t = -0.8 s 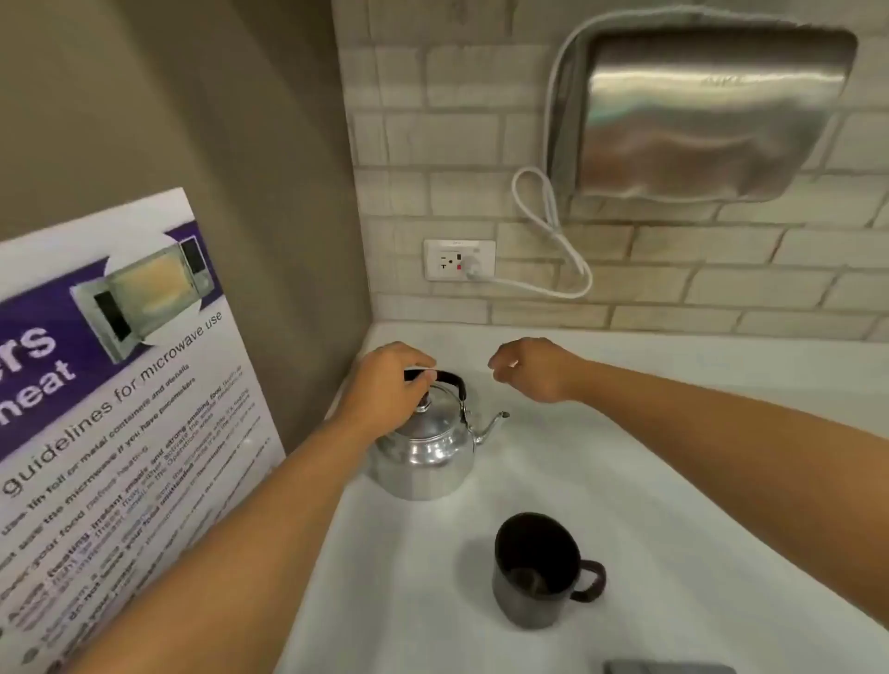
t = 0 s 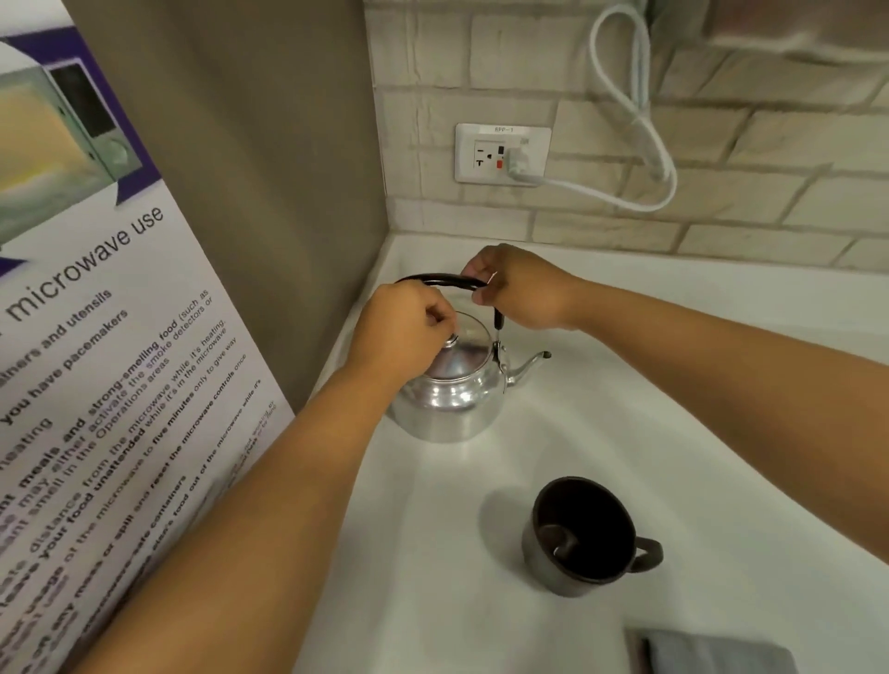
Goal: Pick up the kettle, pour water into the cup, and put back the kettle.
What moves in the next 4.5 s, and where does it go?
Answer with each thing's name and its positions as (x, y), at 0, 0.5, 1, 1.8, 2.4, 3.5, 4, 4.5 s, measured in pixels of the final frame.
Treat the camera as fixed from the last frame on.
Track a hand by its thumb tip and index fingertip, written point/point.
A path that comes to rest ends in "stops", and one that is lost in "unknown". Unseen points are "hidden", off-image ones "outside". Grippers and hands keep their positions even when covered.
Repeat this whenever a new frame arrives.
silver kettle with black handle: (447, 381) (443, 381) (434, 414) (468, 455) (483, 442) (493, 420) (453, 440) (452, 442)
left hand: (451, 323)/(453, 321) (416, 267)/(399, 297) (415, 238)/(392, 273) (519, 288)/(483, 326) (568, 297)/(528, 333) (594, 284)/(559, 313) (531, 274)/(490, 309) (473, 265)/(444, 287)
right hand: (472, 290)/(462, 279) (525, 323)/(515, 310) (651, 533)/(639, 561) (660, 520)/(657, 558) (658, 521)/(653, 557) (654, 516)/(648, 551) (657, 520)/(651, 556) (658, 523)/(651, 555)

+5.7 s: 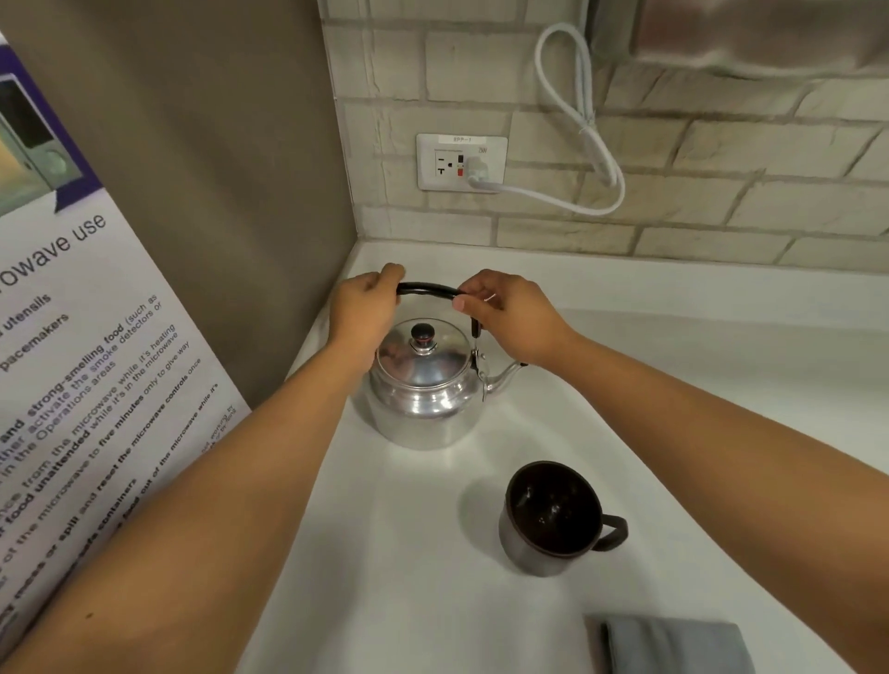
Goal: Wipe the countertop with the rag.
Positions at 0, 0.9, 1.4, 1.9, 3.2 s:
folded gray rag: (675, 650) (675, 650) (675, 650) (623, 476) (605, 670)
left hand: (397, 271)/(396, 297) (384, 295)/(382, 300) (429, 570)/(411, 515) (428, 619)/(404, 552) (394, 632)/(376, 553)
right hand: (456, 297)/(457, 299) (476, 306)/(472, 298) (691, 669)/(668, 615) (610, 514)/(605, 463) outside/(576, 671)

